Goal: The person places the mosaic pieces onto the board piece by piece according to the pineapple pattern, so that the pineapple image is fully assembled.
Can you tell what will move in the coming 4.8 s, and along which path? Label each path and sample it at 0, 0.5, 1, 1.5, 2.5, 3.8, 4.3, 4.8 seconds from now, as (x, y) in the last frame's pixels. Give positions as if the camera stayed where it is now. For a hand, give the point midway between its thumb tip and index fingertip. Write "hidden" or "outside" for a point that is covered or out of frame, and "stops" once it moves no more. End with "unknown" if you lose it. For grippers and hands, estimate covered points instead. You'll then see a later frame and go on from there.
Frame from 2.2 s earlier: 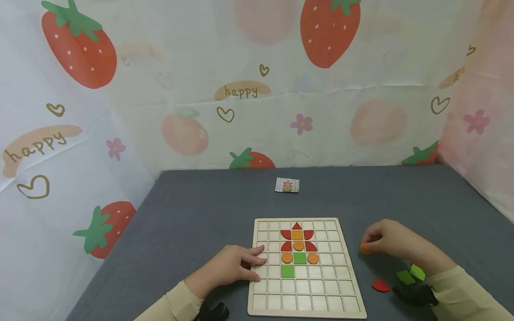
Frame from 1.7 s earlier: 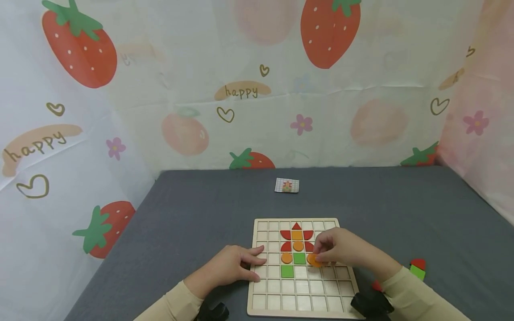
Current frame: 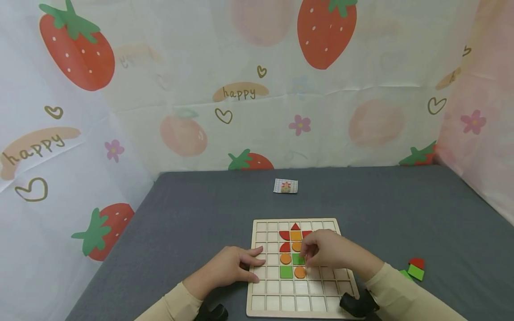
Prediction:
green square mosaic piece: (405, 274) (405, 274) (404, 278) (404, 277) (316, 268) (313, 272) stops
right hand: (299, 256) (342, 243) (386, 265) (393, 268) (311, 256) (320, 251) (357, 261) (369, 278)

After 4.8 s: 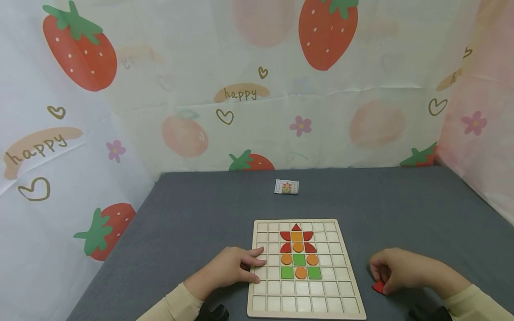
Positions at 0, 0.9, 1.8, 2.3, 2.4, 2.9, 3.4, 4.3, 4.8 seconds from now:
red quarter-circle mosaic piece: (379, 287) (314, 278) (287, 287) stops
green square mosaic piece: (418, 274) (418, 274) (418, 274) (418, 274) (418, 274) (418, 274) (418, 274) (414, 274) (380, 259)
right hand: (370, 278) (307, 267) (284, 275) (286, 275) (290, 272) (324, 251) (379, 254) (400, 267) (367, 250)

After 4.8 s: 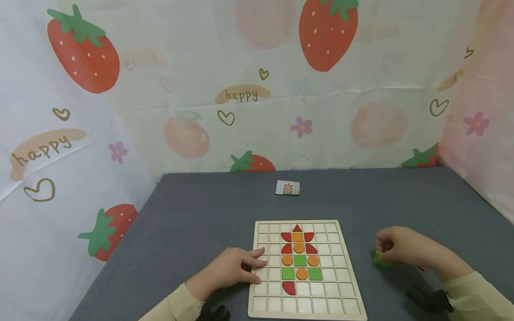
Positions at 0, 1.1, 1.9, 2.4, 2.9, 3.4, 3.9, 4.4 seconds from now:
green square mosaic piece: (381, 259) (303, 282) (303, 288) stops
red quarter-circle mosaic piece: (422, 268) (422, 268) (422, 268) (422, 268) (422, 268) (418, 263) (418, 265) (386, 257)
right hand: (368, 250) (296, 270) (298, 276) (318, 254) (370, 245) (404, 254) (407, 259) (371, 253)

